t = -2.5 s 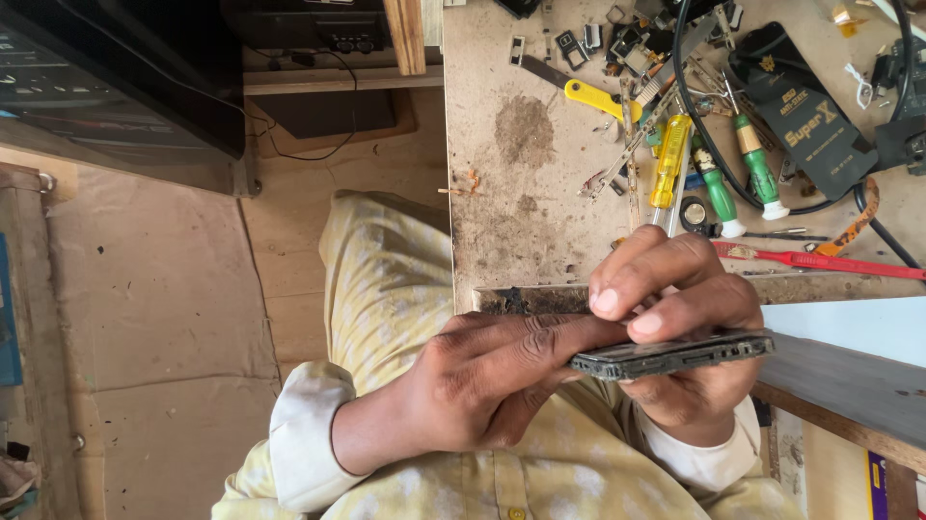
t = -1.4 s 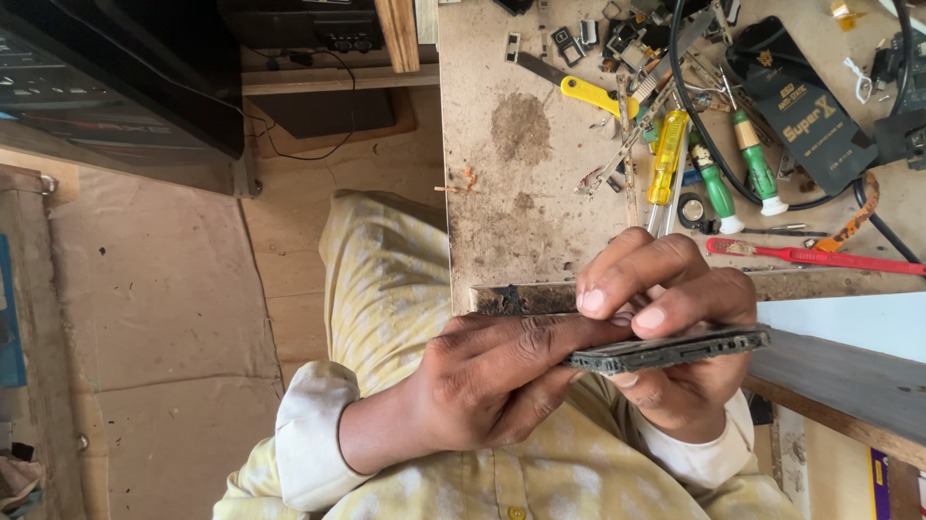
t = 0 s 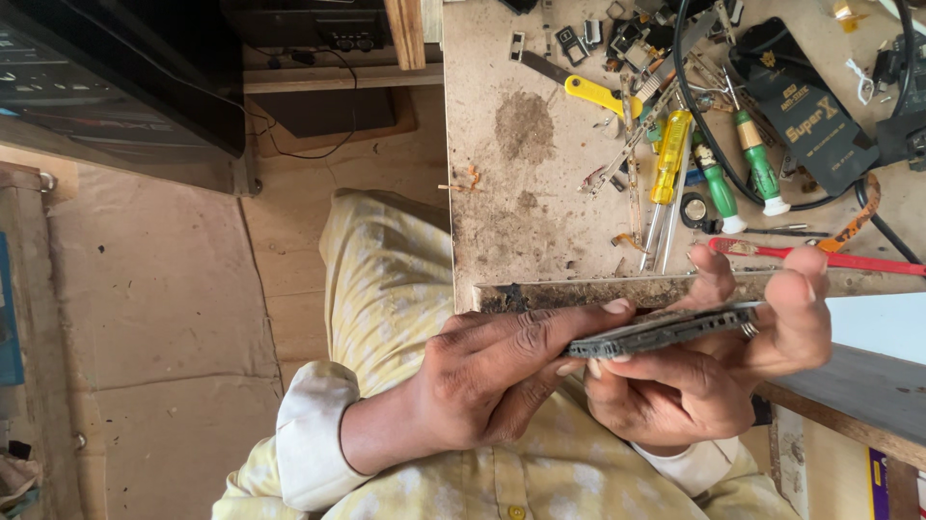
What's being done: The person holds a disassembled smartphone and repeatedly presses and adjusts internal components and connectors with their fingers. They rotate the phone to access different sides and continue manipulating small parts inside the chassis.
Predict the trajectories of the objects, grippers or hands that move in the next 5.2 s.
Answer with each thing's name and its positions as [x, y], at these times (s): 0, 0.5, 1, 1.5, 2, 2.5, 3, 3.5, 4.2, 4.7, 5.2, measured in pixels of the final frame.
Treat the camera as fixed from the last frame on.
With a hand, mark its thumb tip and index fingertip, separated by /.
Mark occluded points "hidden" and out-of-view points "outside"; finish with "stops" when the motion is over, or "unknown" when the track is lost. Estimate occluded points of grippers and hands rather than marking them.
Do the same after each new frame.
disassembled smartphone: [663, 331] [665, 352] [661, 366] [661, 358] [638, 346] [530, 247] [500, 212] [513, 206] [512, 198] stops
left hand: [569, 365]/[601, 307] [559, 376]/[598, 324] [558, 375]/[589, 336] [556, 378]/[587, 334] [551, 361]/[571, 324] [486, 230]/[510, 211] [449, 203]/[460, 183] [536, 261]/[498, 162] [539, 262]/[484, 160] [549, 290]/[494, 165] [547, 279]/[484, 150]
right hand: [607, 360]/[621, 348] [611, 372]/[633, 358] [608, 380]/[700, 266] [599, 371]/[638, 325] [582, 358]/[622, 310] [584, 295]/[587, 244] [583, 285]/[585, 223] [616, 269]/[608, 202] [600, 280]/[606, 200] [591, 275]/[607, 196] [592, 271]/[563, 253]

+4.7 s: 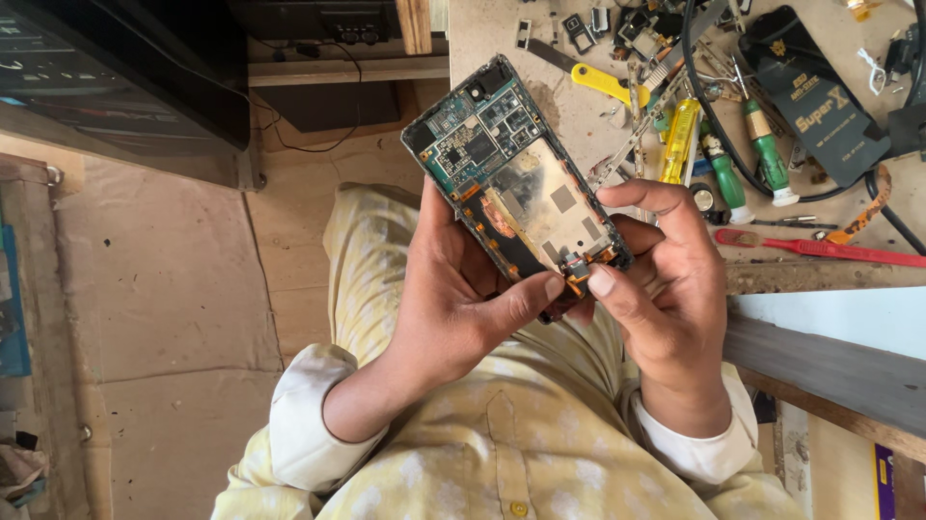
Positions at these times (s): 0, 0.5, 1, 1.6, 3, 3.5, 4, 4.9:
left hand: [552, 283]/[498, 158] [551, 273]/[488, 142] [557, 279]/[503, 151] [546, 280]/[487, 157] [546, 269]/[489, 154] [546, 274]/[480, 155] [546, 280]/[486, 165] [554, 289]/[507, 164]
right hand: [596, 269]/[612, 189] [596, 265]/[567, 246] [587, 281]/[574, 259] [601, 297]/[580, 274] [614, 275]/[589, 258] [606, 276]/[619, 259] [581, 309]/[607, 272] [596, 303]/[592, 286]

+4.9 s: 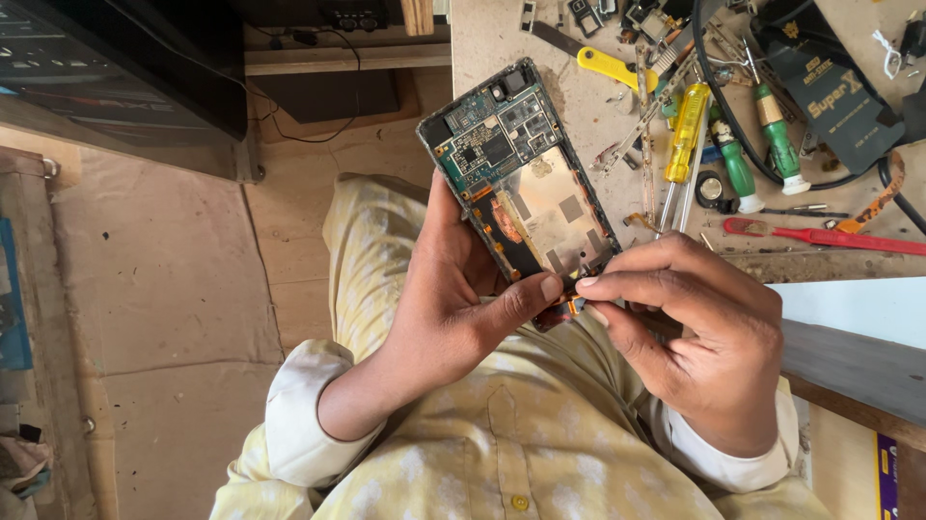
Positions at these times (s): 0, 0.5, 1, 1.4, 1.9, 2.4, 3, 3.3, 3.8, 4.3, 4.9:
disassembled smartphone: [525, 192] [542, 215] [523, 195] [521, 195] [519, 197] [514, 195] [511, 192] [511, 189] stops
left hand: [555, 280]/[505, 149] [563, 302]/[519, 150] [555, 282]/[505, 153] [552, 282]/[503, 159] [550, 287]/[495, 141] [546, 281]/[491, 135] [544, 283]/[489, 134] [546, 291]/[487, 143] [544, 297]/[488, 144] [541, 287]/[487, 151] [539, 289]/[484, 140]
right hand: [598, 293]/[595, 276] [612, 306]/[599, 297] [591, 293]/[599, 254] [578, 284]/[576, 256] [597, 295]/[582, 288] [599, 313]/[586, 298] [577, 312]/[589, 272] [578, 316]/[587, 280] [600, 307]/[591, 287] [592, 306]/[589, 295] [598, 287]/[605, 282]

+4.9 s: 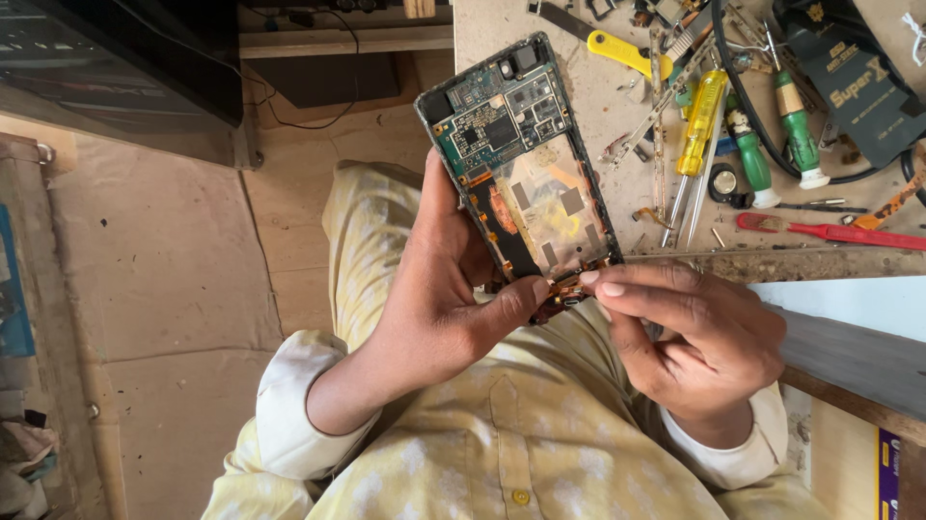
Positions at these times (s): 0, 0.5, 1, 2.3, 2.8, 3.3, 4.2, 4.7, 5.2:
disassembled smartphone: [521, 173] [517, 170] [512, 163] [519, 157] [544, 148] [616, 209] [631, 230] stops
left hand: [548, 282]/[493, 127] [543, 280]/[491, 140] [541, 276]/[472, 136] [553, 302]/[467, 120] [542, 281]/[468, 116] [555, 320]/[555, 152] [536, 302]/[569, 218] [529, 302]/[562, 225] [534, 286]/[563, 219]
right hand: [607, 280]/[615, 276] [617, 277]/[599, 265] [596, 309]/[618, 261] [571, 284]/[603, 260] [569, 280]/[600, 261] [639, 260]/[765, 118] [611, 230]/[696, 125] [613, 226]/[707, 129] [616, 233]/[721, 144]

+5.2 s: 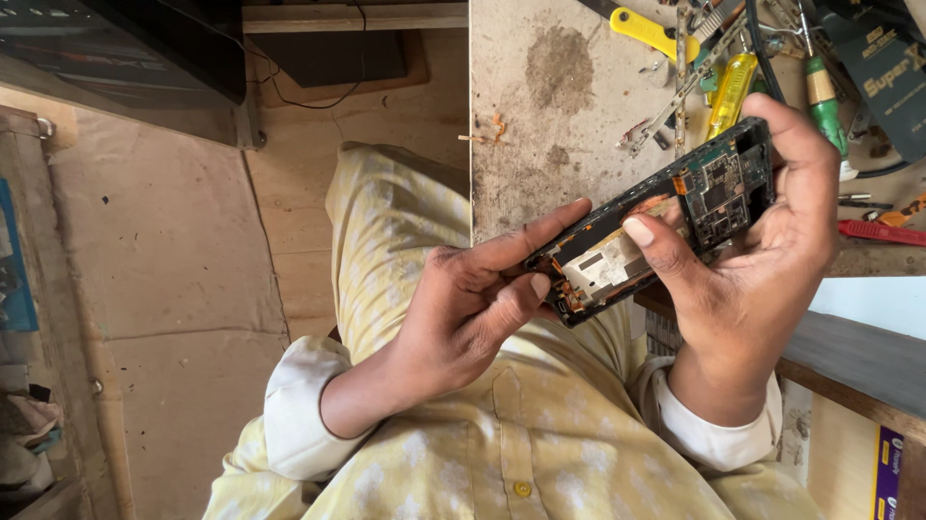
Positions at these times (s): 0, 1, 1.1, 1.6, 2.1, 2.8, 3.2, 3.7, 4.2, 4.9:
disassembled smartphone: [654, 220] [648, 224] [646, 225] [636, 234] [631, 250] [630, 254] [631, 255] [632, 254] [607, 278] [600, 239]
left hand: [546, 278]/[577, 208] [544, 260]/[578, 202] [543, 256]/[575, 203] [540, 245]/[579, 199] [547, 240]/[585, 206] [539, 229]/[587, 208] [538, 229]/[588, 208] [542, 227]/[588, 205] [553, 224]/[591, 208] [570, 201]/[593, 146]
right hand: [632, 224]/[746, 132] [626, 226]/[751, 143] [622, 229]/[749, 146] [570, 261]/[589, 239] [548, 283]/[563, 261] [560, 286]/[564, 270] [551, 291]/[567, 275] [578, 289]/[581, 271] [572, 340]/[583, 281] [549, 280]/[616, 201]

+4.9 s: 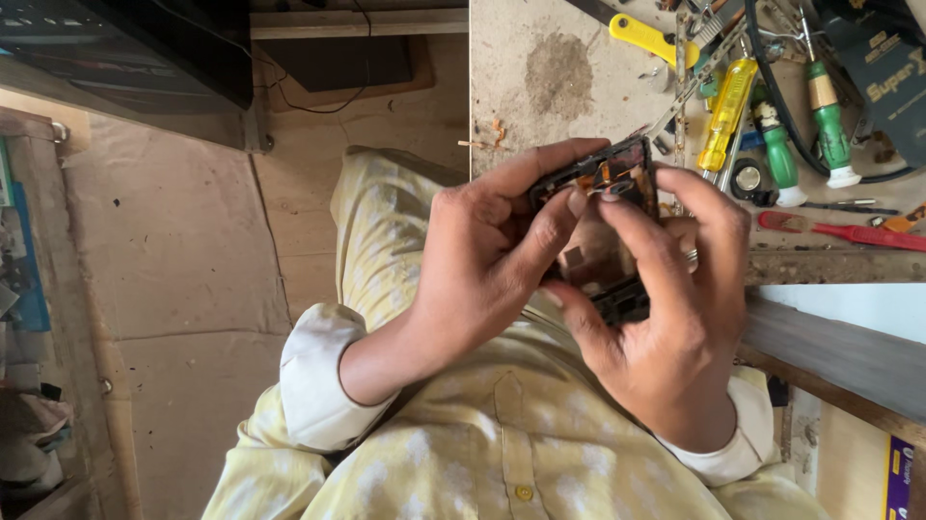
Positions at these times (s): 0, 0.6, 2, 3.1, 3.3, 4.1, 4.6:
disassembled smartphone: [600, 238] [590, 266] [594, 282] [584, 283] [583, 284] [583, 286] [593, 285]
left hand: [571, 200]/[594, 147] [588, 207]/[601, 164] [589, 227]/[608, 154] [577, 227]/[594, 190] [579, 226]/[602, 182] [572, 216]/[598, 189] [583, 204]/[610, 175]
right hand: [550, 278]/[616, 200] [608, 197]/[636, 189] [597, 207]/[607, 191] [616, 206]/[630, 177] [608, 217]/[622, 172] [606, 211]/[618, 185] [602, 202]/[630, 172]

